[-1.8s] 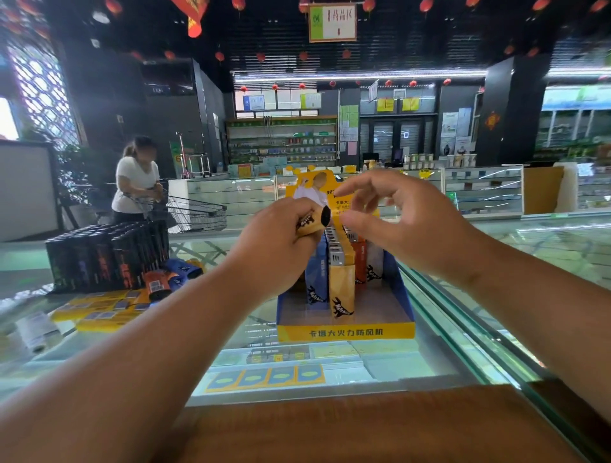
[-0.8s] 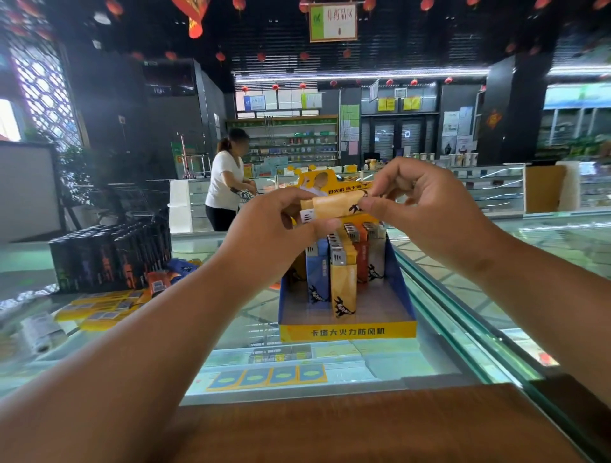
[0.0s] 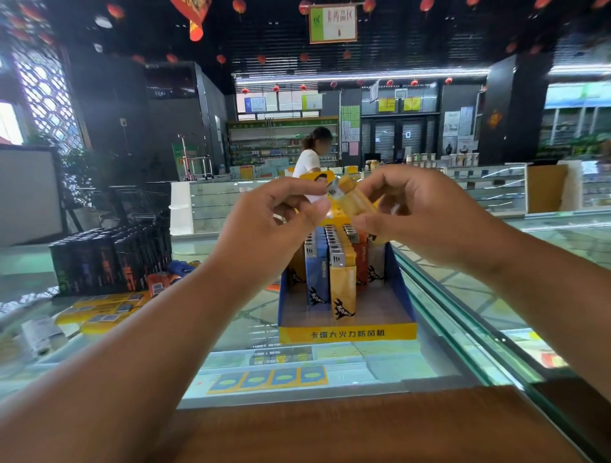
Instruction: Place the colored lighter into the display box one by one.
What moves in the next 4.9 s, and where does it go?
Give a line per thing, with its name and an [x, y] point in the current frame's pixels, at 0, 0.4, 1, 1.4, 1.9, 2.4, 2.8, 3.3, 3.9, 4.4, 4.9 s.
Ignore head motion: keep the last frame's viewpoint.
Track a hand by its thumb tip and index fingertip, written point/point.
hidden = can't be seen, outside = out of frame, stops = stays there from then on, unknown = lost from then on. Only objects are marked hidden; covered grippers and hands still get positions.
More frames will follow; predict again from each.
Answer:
pale yellow lighter: [353, 200] [363, 237] [349, 285] [345, 285] stops
white lighter: [49, 334] [49, 334] [49, 334] [49, 334] [49, 334] [49, 334] [49, 334] [49, 334] [49, 334] outside outside
white lighter: [34, 339] [34, 339] [34, 339] [34, 339] hidden hidden hidden hidden outside outside [18, 352]
left hand: [335, 201]/[336, 187] [320, 225]/[327, 229] [323, 226]/[327, 232] [320, 226]/[324, 232] [319, 228]/[324, 233] [245, 273]/[250, 252] [68, 353]/[83, 288] [5, 330]/[11, 302] outside outside/[60, 309] [47, 355]/[81, 316]
right hand: [350, 222]/[351, 202] [347, 232]/[348, 197] [331, 277]/[341, 248] [328, 272]/[342, 251] [328, 265]/[342, 254] [285, 283]/[298, 236] [150, 314]/[184, 263] [49, 335]/[95, 291] [73, 316]/[109, 289] [89, 301]/[123, 294] [113, 321]/[129, 308]

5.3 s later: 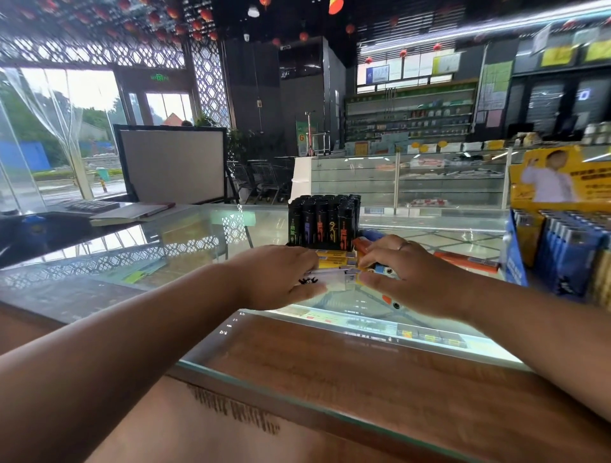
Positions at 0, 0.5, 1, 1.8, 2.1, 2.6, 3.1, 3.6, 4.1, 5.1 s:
bright yellow lighter: [349, 276] [348, 276] [348, 277] [346, 251] [390, 240] [536, 203] [552, 201] [533, 236] [531, 247] [552, 252]
white lighter: [330, 277] [335, 259] [341, 262] [356, 219] [412, 199] [594, 155] [533, 188] [535, 204] [541, 204] outside
white lighter: [323, 283] [329, 268] [333, 272] [342, 233] [390, 221] [556, 191] [514, 205] [513, 216] [512, 216] [572, 214]
left hand: [326, 285]/[307, 275] [325, 277]/[335, 248] [324, 283]/[328, 266] [354, 247]/[349, 256] [403, 232]/[403, 243] [551, 183]/[555, 207] [512, 201]/[507, 217] [515, 218]/[509, 229] [510, 229]/[518, 230] [574, 208]/[563, 206]
right hand: [357, 272]/[355, 267] [358, 273]/[356, 264] [359, 274]/[356, 265] [372, 249]/[365, 222] [405, 231]/[399, 208] [552, 177]/[554, 166] [550, 176]/[553, 165] [522, 216]/[521, 200] [524, 210]/[521, 209] outside/[607, 131]

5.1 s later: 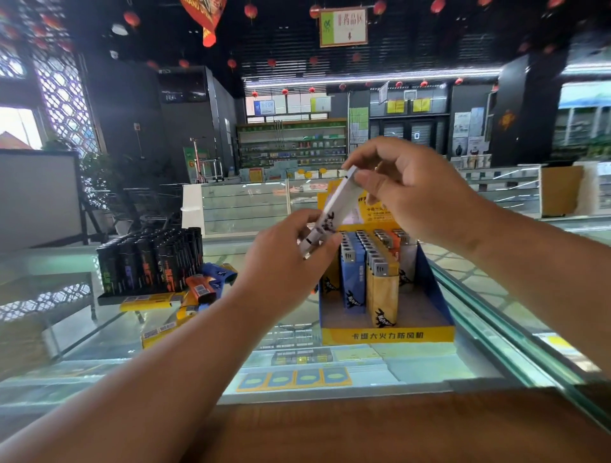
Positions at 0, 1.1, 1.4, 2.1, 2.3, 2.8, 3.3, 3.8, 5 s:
white lighter: [336, 205] [427, 271] [430, 284] [430, 284] [430, 284] [430, 284] [430, 284] hidden hidden
white lighter: [309, 243] [339, 260] [337, 256] [344, 256] [354, 245] [423, 218] [415, 253] [414, 270] [410, 269]
left hand: [339, 233]/[334, 231] [357, 252]/[363, 245] [356, 249]/[359, 244] [358, 254]/[348, 270] [364, 253]/[347, 268] [367, 264]/[364, 253] [363, 267]/[361, 253] [360, 268]/[360, 252] [210, 321]/[198, 274]
right hand: [354, 170]/[343, 169] [397, 240]/[396, 237] [397, 226]/[392, 226] [354, 244]/[351, 236] [375, 222]/[369, 216] [430, 178]/[416, 175] [412, 217]/[397, 216] [402, 243]/[393, 241] [236, 306]/[258, 267]

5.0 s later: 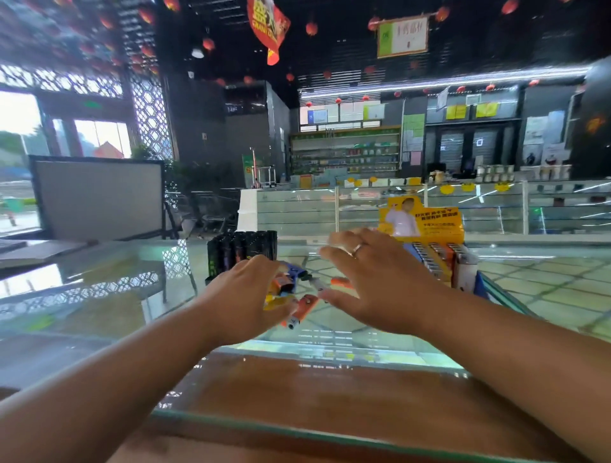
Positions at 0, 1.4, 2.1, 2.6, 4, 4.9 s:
orange lighter: [283, 283] [283, 283] [286, 285] [291, 283] [399, 212] [445, 216]
orange lighter: [300, 310] [292, 312] [277, 292] [283, 290] [351, 204] [393, 230]
bright yellow lighter: [276, 302] [278, 302] [281, 277] [290, 274] [364, 242] hidden
left hand: [300, 301]/[288, 267] [287, 319]/[286, 293] [267, 286]/[289, 273] [290, 285]/[294, 282] [371, 202]/[383, 219] [407, 232]/[400, 244]
right hand: [324, 291]/[335, 265] [308, 297]/[304, 266] [310, 306]/[302, 273] [313, 295]/[308, 267] [404, 196]/[410, 191] [424, 221]/[425, 205]

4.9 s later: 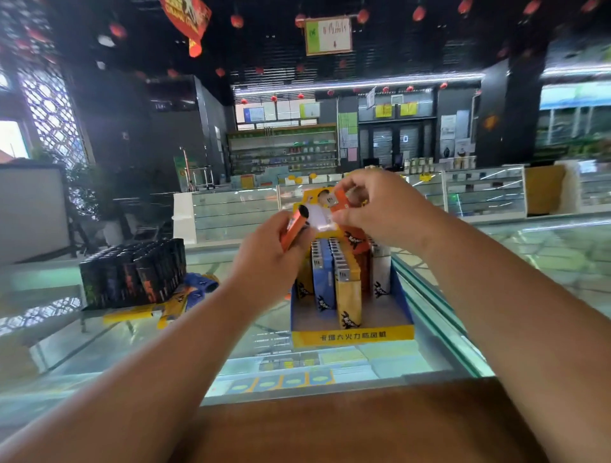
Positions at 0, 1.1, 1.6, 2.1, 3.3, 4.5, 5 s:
orange lighter: [344, 206] [362, 270] [360, 280] [360, 280] [360, 280] hidden hidden
orange lighter: [294, 227] [299, 240] [306, 242] [314, 249] [349, 212] [365, 260] [366, 274]
left hand: [312, 227]/[303, 243] [315, 240]/[302, 258] [323, 245]/[309, 258] [319, 253]/[318, 248] [322, 240]/[310, 253] stops
right hand: [329, 213]/[329, 195] [347, 259]/[338, 246] [342, 233]/[331, 212] [313, 254]/[306, 236] [344, 225]/[341, 183] [350, 259]/[355, 236] [351, 264]/[358, 248]

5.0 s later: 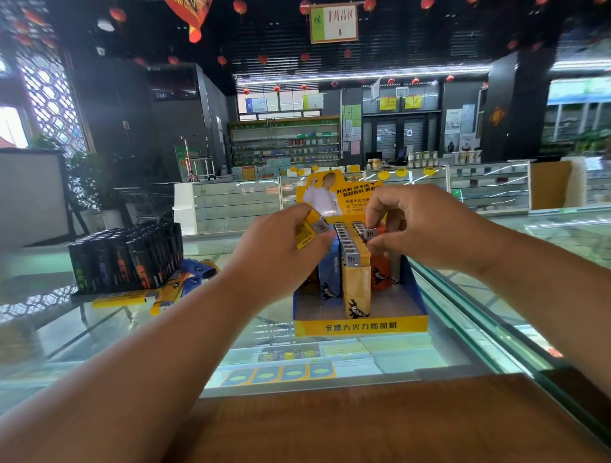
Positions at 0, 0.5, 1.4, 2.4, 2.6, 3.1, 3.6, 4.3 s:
orange lighter: [379, 258] [375, 261] [370, 266] stops
bright yellow lighter: [310, 229] [310, 228] [317, 218] [313, 215] [308, 221] [304, 226] [305, 258] [306, 260]
left hand: [331, 226]/[321, 237] [333, 226]/[322, 238] [329, 221]/[338, 215] [311, 245]/[295, 246] [296, 256]/[288, 259] [299, 263]/[292, 269] [300, 262]/[294, 271] [292, 260]/[290, 266]
right hand: [361, 248]/[369, 231] [361, 243]/[369, 232] [340, 211]/[328, 194] [331, 205]/[327, 191] [317, 203]/[311, 194] [299, 204]/[292, 198] [293, 233]/[285, 228] [290, 214]/[292, 234]

